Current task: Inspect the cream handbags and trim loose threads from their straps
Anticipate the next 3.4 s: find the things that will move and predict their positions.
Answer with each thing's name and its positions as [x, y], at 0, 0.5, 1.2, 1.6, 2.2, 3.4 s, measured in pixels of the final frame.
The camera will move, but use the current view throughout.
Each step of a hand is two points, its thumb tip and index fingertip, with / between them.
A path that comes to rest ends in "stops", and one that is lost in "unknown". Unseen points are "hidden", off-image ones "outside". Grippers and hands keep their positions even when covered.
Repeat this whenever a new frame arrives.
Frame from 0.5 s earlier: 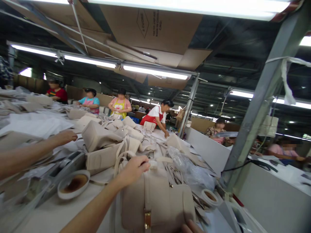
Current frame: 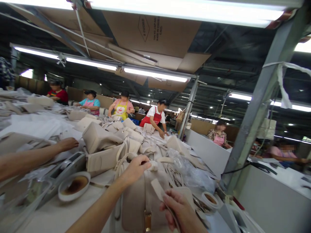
cream handbag with wrapped handle: [143, 197] [137, 194] [145, 195] [144, 195] [143, 194] [143, 197]
cream hang tag with strap: [161, 196] [150, 196] outside outside outside outside
left hand: [150, 165]/[149, 168] [150, 172]/[149, 178] [152, 219]/[149, 213] unknown
right hand: [162, 192]/[163, 199] [146, 184]/[146, 185] [151, 231]/[148, 222] unknown

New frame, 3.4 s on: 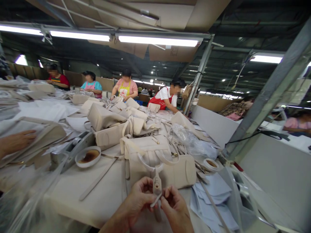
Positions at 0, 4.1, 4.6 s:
cream handbag with wrapped handle: [148, 163] hidden [141, 163]
cream hang tag with strap: [157, 204] hidden [139, 196]
right hand: [159, 196]/[167, 200] [217, 192]/[209, 193] [218, 195]/[209, 193]

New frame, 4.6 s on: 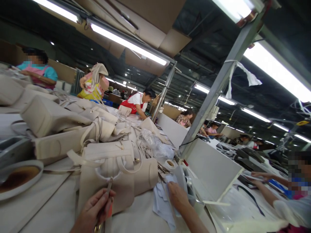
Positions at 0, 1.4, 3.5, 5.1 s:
cream hang tag with strap: [101, 219] [100, 224] hidden [94, 222]
white tissue sheet: hidden [170, 202] [170, 202] [165, 198]
right hand: [174, 191]/[168, 192] [167, 158]/[164, 153] [166, 179]/[168, 184] [169, 193]/[165, 195]

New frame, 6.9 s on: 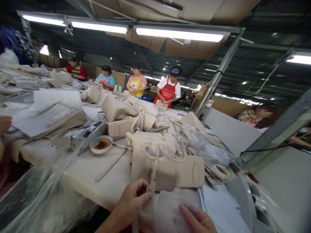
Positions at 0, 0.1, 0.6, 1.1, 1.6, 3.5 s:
cream handbag with wrapped handle: [153, 160] [154, 160] [153, 155] [153, 154] [154, 153] [155, 157]
white tissue sheet: hidden [168, 209] [159, 190] [155, 190] [152, 190] [165, 191]
left hand: [151, 198]/[149, 197] [154, 199]/[147, 195] [159, 198]/[149, 198] [157, 199]/[149, 197] [145, 177]/[150, 181] [165, 168]/[158, 175]

